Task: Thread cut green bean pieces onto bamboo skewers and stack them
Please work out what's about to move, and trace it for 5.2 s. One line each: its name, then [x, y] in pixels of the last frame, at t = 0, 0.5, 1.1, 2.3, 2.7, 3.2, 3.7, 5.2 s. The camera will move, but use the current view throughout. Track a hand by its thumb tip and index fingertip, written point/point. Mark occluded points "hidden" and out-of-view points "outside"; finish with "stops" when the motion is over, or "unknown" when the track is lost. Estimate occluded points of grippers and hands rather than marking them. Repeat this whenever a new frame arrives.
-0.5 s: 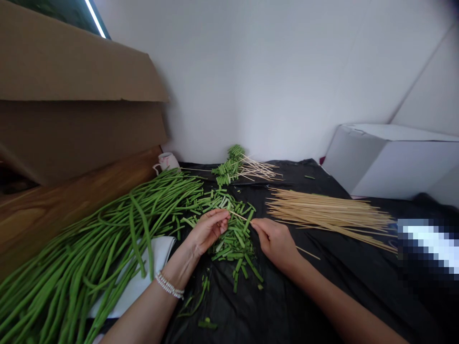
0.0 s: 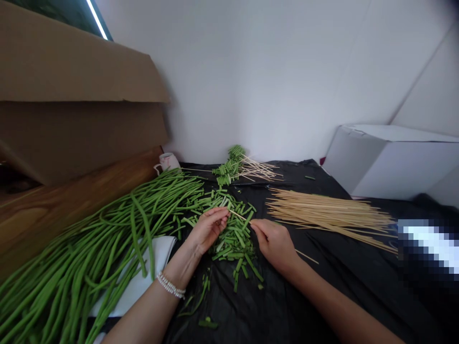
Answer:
bamboo skewer: [245, 219] [247, 218] [253, 212] [246, 217] [249, 214] [248, 215] [247, 216] [245, 219]
cut green bean piece: [248, 221] [250, 219] [257, 214] [250, 219] [252, 216] [253, 217] [251, 218] [249, 221]
cut green bean piece: [229, 209] [244, 218] [254, 212] [248, 217] [249, 214] [250, 215] [248, 216] [247, 219]
cut green bean piece: hidden hidden hidden hidden hidden [236, 227] [225, 208] [228, 211]
left hand: [228, 212]/[226, 209] [237, 215]/[240, 215] [234, 229]/[236, 226] [225, 209]/[225, 206] [239, 228]/[243, 229] [239, 235]/[242, 231] [226, 210]/[225, 206] [228, 212]/[226, 208]
right hand: [256, 226]/[248, 226] [257, 224]/[249, 224] [262, 218]/[257, 218] [257, 224]/[251, 224] [259, 222]/[252, 220] [259, 222]/[253, 221] [258, 223]/[251, 222] [256, 226]/[250, 227]

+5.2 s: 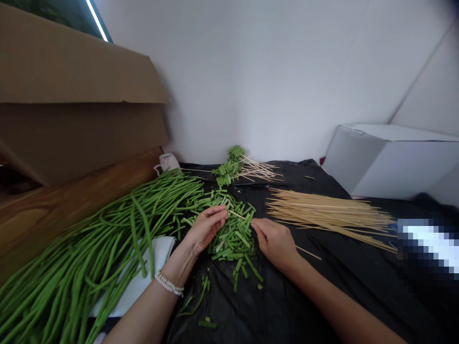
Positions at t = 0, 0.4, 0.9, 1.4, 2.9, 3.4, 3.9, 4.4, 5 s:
bamboo skewer: [245, 219] [244, 220] [244, 222] [248, 216] [245, 217] [244, 220] [251, 210] [251, 212] [246, 215]
cut green bean piece: [249, 221] [249, 222] [247, 224] [251, 217] [250, 219] [247, 222] [256, 213] [255, 214] hidden
cut green bean piece: [247, 219] [246, 220] [244, 222] [249, 215] [247, 217] [245, 220] [253, 211] [252, 212] hidden
cut green bean piece: [227, 211] [227, 213] [228, 215] [244, 217] [244, 216] [242, 218] [250, 208] [249, 210] hidden
cut green bean piece: hidden hidden hidden hidden [227, 208] [236, 214] [248, 206] [247, 208] hidden
cut green bean piece: hidden hidden hidden hidden hidden hidden hidden [239, 223] [228, 209]
left hand: [227, 212]/[225, 208] [226, 215]/[225, 211] [228, 216]/[226, 212] [239, 221]/[240, 222] [227, 212]/[227, 208] [234, 219]/[234, 215] [241, 229]/[250, 223] [238, 226]/[242, 223] [229, 213]/[229, 206]
right hand: [256, 226]/[249, 227] [256, 227]/[249, 228] [255, 230]/[248, 233] [258, 222]/[251, 222] [256, 225]/[250, 225] [254, 227]/[248, 229] [262, 218]/[256, 216] [261, 218]/[255, 218] [256, 224]/[251, 224]

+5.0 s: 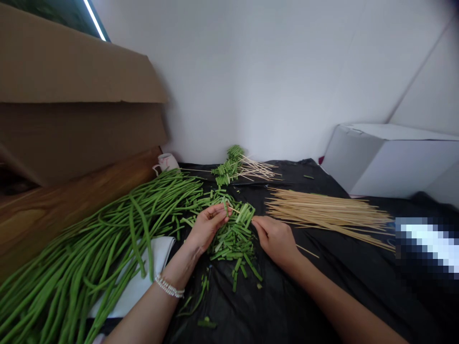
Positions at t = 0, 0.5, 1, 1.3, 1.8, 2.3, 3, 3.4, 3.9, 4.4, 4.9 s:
cut green bean piece: [227, 208] [227, 207] [229, 212] [236, 216] [243, 207] [242, 207] hidden hidden hidden hidden hidden
cut green bean piece: hidden hidden hidden hidden hidden [237, 224] [225, 211] [225, 210] [225, 210] [226, 212] [228, 214]
left hand: [228, 213]/[228, 206] [229, 212]/[228, 205] [228, 213]/[228, 210] [236, 220]/[236, 218] [240, 231]/[248, 225] [237, 227]/[240, 226] [226, 210]/[229, 206] [226, 210]/[226, 207] stops

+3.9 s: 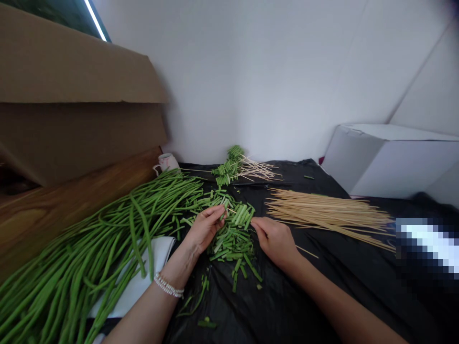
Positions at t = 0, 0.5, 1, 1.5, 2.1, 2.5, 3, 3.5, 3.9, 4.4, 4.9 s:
bamboo skewer: [244, 217] [243, 218] [242, 218] [246, 214] [250, 210] [250, 208] [244, 215] [244, 216] stops
cut green bean piece: [225, 210] [226, 212] [228, 214] [236, 211] [242, 206] [242, 204] hidden hidden hidden hidden hidden
cut green bean piece: hidden hidden hidden hidden hidden [233, 220] [226, 208] [226, 209] [227, 210] [229, 213] [232, 215]
left hand: [226, 210]/[225, 207] [226, 211]/[225, 209] [227, 213]/[225, 210] [234, 215]/[235, 213] [236, 237]/[241, 236] [232, 222]/[235, 221] [227, 213]/[225, 206] [228, 213]/[225, 207] [227, 211]/[226, 207] [229, 214]/[228, 213] [232, 217]/[231, 216]
right hand: [255, 225]/[249, 224] [255, 226]/[249, 227] [254, 226]/[247, 229] [258, 222]/[250, 221] [261, 218]/[254, 217] [263, 217]/[256, 215] [255, 224]/[249, 224] [255, 224]/[249, 225] [255, 225]/[249, 225] [255, 226]/[248, 227] [255, 227]/[247, 229]

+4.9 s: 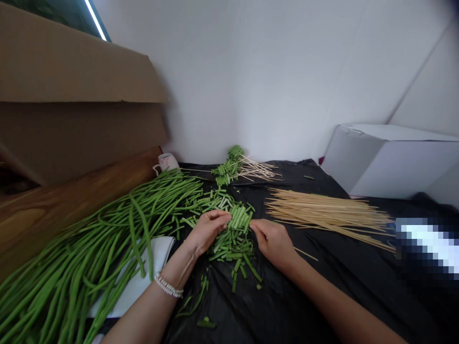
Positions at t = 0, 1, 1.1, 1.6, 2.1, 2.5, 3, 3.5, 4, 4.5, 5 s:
bamboo skewer: [242, 219] [250, 207] [250, 207] [244, 214] [243, 215] stops
cut green bean piece: [232, 215] [240, 202] [241, 202] hidden hidden hidden hidden hidden hidden hidden hidden
cut green bean piece: hidden [232, 219] [230, 214] [224, 207] [225, 209] [221, 209] [226, 210] [224, 209] [224, 210] stops
left hand: [232, 217]/[231, 216] [233, 223]/[237, 224] [230, 218]/[234, 214] [225, 210]/[224, 204] [226, 212]/[225, 206] [223, 209]/[218, 209] [227, 213]/[226, 209] [224, 209]/[224, 206] [225, 210]/[224, 207] stops
right hand: [254, 227]/[246, 229] [261, 217]/[255, 216] [262, 216]/[255, 216] [256, 222]/[249, 222] [255, 224]/[248, 224] stops

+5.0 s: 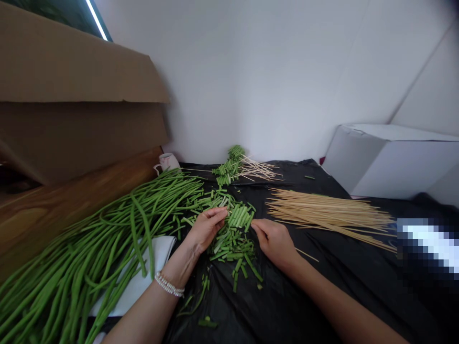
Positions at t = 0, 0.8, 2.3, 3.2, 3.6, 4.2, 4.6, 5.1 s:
bamboo skewer: [243, 218] [242, 220] [245, 214] [243, 215] [243, 215] [243, 218] [243, 219] [250, 206]
cut green bean piece: hidden hidden [225, 209] [227, 210] [227, 210] [230, 213] [230, 214] [241, 197]
right hand: [256, 226]/[248, 227] [254, 228]/[247, 231] [257, 223]/[250, 223] [255, 225]/[249, 226] [255, 225]/[249, 226] [256, 226]/[249, 229] [256, 227]/[249, 229] [263, 216]/[258, 217]

